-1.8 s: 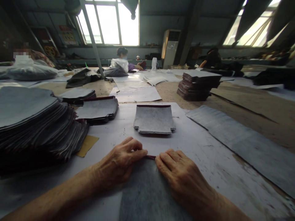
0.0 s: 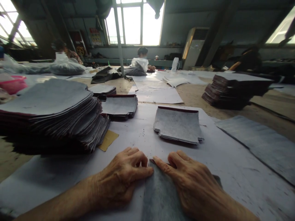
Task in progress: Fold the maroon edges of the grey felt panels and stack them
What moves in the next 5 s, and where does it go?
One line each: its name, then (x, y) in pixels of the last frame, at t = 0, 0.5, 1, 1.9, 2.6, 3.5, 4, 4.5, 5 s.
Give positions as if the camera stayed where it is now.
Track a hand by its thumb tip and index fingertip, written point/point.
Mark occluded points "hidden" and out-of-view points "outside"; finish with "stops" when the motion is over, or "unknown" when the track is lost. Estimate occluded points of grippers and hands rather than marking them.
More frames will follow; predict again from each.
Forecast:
grey felt panel with maroon edge: (170, 198) (169, 198) (181, 211) (202, 217) (198, 212) (200, 214) (196, 212) (196, 215) (200, 215)
left hand: (137, 176)/(154, 176) (139, 176)/(152, 177) (140, 174)/(157, 176) (202, 175)/(214, 181) (194, 181)/(214, 183) (195, 187)/(215, 182) (187, 180)/(203, 180) (185, 177)/(193, 172) (189, 174)/(194, 178)
right hand: (177, 174)/(155, 159) (178, 176)/(152, 162) (202, 186)/(185, 176) (248, 212)/(220, 186) (246, 212)/(216, 182) (245, 204)/(214, 174) (244, 207)/(213, 178) (250, 192)/(227, 176) (210, 174)/(207, 183)

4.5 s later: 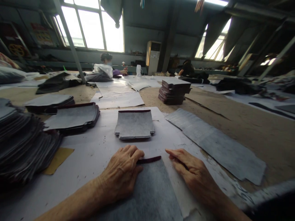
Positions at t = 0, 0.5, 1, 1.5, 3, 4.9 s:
grey felt panel with maroon edge: (145, 192) (147, 191) (142, 189) (142, 184) (148, 168) (175, 194)
left hand: (138, 165)/(144, 159) (140, 162)/(145, 163) (144, 159)/(146, 164) (132, 152)/(129, 158) (129, 150)/(130, 150) (154, 190)/(164, 186)
right hand: (175, 159)/(164, 153) (154, 156)/(153, 163) (153, 162)/(150, 158) (160, 150)/(163, 159) (167, 151)/(162, 143) (185, 131)/(179, 134)

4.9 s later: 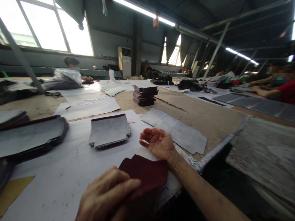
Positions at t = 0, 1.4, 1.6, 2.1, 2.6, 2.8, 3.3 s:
grey felt panel with maroon edge: (143, 178) (113, 129) stops
grey felt panel with maroon edge: (189, 139) (189, 139) (189, 139) (189, 139) (189, 139) (189, 139) (184, 133)
left hand: (126, 181)/(134, 175) (95, 130)/(93, 139) (95, 130)/(92, 139) (89, 129)/(82, 129) (108, 139)/(104, 135) stops
right hand: (153, 126)/(148, 130) (125, 122)/(129, 125) (125, 123)/(129, 125) (140, 131)/(141, 131) (173, 139)/(172, 130) (169, 142)/(169, 132) (176, 138)/(173, 129)

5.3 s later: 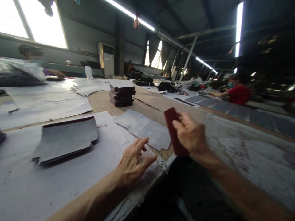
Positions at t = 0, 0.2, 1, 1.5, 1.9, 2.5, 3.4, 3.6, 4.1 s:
grey felt panel with maroon edge: hidden (141, 145) (67, 214) outside outside outside outside outside outside
left hand: (154, 155)/(151, 139) (144, 157)/(146, 147) (24, 204)/(41, 185) (49, 186)/(65, 179) (39, 197)/(62, 187) (43, 197)/(64, 187) (20, 201)/(45, 193) outside/(20, 195) (76, 179)/(89, 175)

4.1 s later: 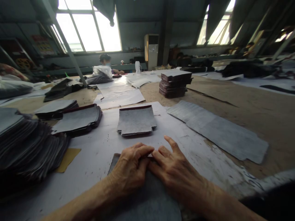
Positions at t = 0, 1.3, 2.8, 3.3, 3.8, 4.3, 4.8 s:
grey felt panel with maroon edge: (141, 193) (147, 188) (136, 180) (127, 177) (126, 178) (126, 181) (126, 183)
left hand: (150, 158)/(159, 158) (148, 171)/(170, 161) (115, 154)/(122, 154) (106, 152)/(119, 144) (108, 161)/(114, 163) (109, 160)/(112, 165) (110, 155)/(113, 155)
right hand: (155, 164)/(148, 164) (189, 163)/(176, 160) (158, 155)/(149, 150) (130, 157)/(120, 154) (131, 157)/(117, 152) (130, 156)/(115, 153) (133, 155)/(132, 156)

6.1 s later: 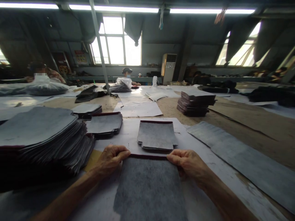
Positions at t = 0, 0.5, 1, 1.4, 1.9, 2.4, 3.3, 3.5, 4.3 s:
grey felt panel with maroon edge: (148, 187) (142, 179) (158, 134) (157, 136) (156, 135) (157, 137) (157, 133) (155, 133) (159, 135)
left hand: (130, 152)/(127, 161) (126, 143)/(124, 150) (125, 137)/(130, 142) (129, 139)/(132, 144) (129, 139)/(133, 145) (149, 123)/(152, 118) (144, 119)/(144, 121) (144, 119)/(143, 120) (170, 161)/(171, 152)
right hand: (165, 156)/(170, 162) (160, 164)/(161, 167) (171, 132)/(169, 130) (170, 129)/(169, 130) (169, 130)/(171, 132) (172, 132)/(171, 134) (173, 130)/(173, 134) (173, 133)/(172, 135) (179, 131)/(178, 130)

